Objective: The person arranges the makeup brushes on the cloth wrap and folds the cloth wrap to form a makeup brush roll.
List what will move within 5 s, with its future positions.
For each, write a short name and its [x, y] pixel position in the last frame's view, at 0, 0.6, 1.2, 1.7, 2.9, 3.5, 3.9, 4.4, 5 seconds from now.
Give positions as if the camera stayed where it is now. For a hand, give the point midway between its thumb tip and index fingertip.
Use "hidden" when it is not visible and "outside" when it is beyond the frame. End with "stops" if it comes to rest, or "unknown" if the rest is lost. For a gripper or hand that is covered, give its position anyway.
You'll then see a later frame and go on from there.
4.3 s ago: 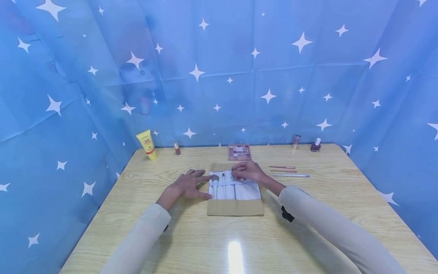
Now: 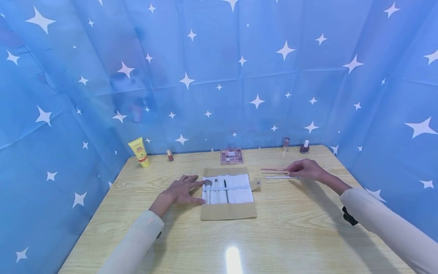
slim white makeup brush: [282, 177] [281, 177] [282, 178] [284, 176] [275, 160] [259, 157] [246, 158] [236, 166] [232, 170]
right hand: [294, 172] [297, 177] [298, 179] [302, 174] [287, 154] [266, 148] [252, 149] [242, 154] [237, 156]

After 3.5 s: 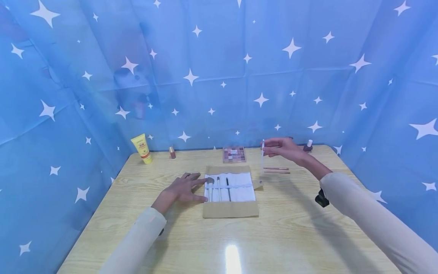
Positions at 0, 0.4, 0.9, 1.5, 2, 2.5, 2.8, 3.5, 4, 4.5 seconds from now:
slim white makeup brush: [263, 156] [250, 157] [239, 165] [234, 168] [235, 169] [235, 176] [236, 183] [237, 190] stops
right hand: [269, 147] [256, 148] [245, 153] [240, 155] [242, 160] [241, 168] [242, 174] [243, 181] [245, 183] [248, 182]

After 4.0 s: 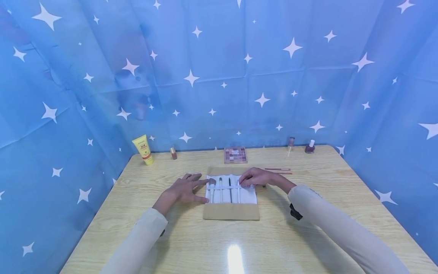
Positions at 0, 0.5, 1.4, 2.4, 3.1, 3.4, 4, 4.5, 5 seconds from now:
right hand: [246, 184] [249, 183] [264, 172] [284, 168] [292, 173] [292, 174] [292, 176] [294, 172] [289, 162]

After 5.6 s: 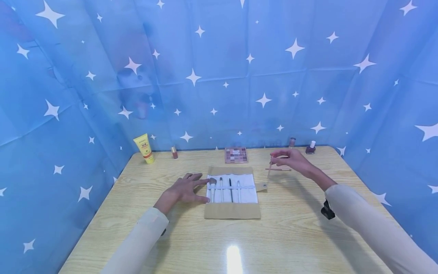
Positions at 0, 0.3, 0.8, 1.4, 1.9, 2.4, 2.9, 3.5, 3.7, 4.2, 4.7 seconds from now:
slim pink makeup brush: [270, 167] [262, 167] [250, 170] [244, 173] [243, 174] [245, 183] [246, 191] stops
right hand: [278, 158] [269, 157] [256, 160] [250, 163] [248, 164] [249, 171] [250, 179] [251, 185] [252, 186] [254, 185] [263, 177]

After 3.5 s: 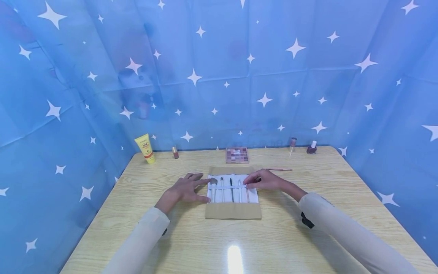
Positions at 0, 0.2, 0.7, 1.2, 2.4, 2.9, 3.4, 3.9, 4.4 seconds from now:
right hand: [252, 185] [252, 186] [255, 185] [264, 177] [286, 167] [291, 169] [293, 171] [294, 166] [293, 154]

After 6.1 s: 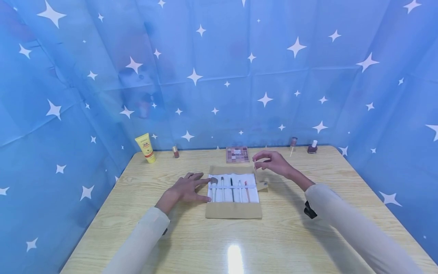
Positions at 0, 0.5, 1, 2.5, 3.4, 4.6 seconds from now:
slim pink makeup brush: [255, 170] [254, 174] [251, 173] [252, 191] [252, 193] [250, 186]
right hand: [260, 161] [257, 164] [256, 165] [256, 181] [256, 186] [250, 208]

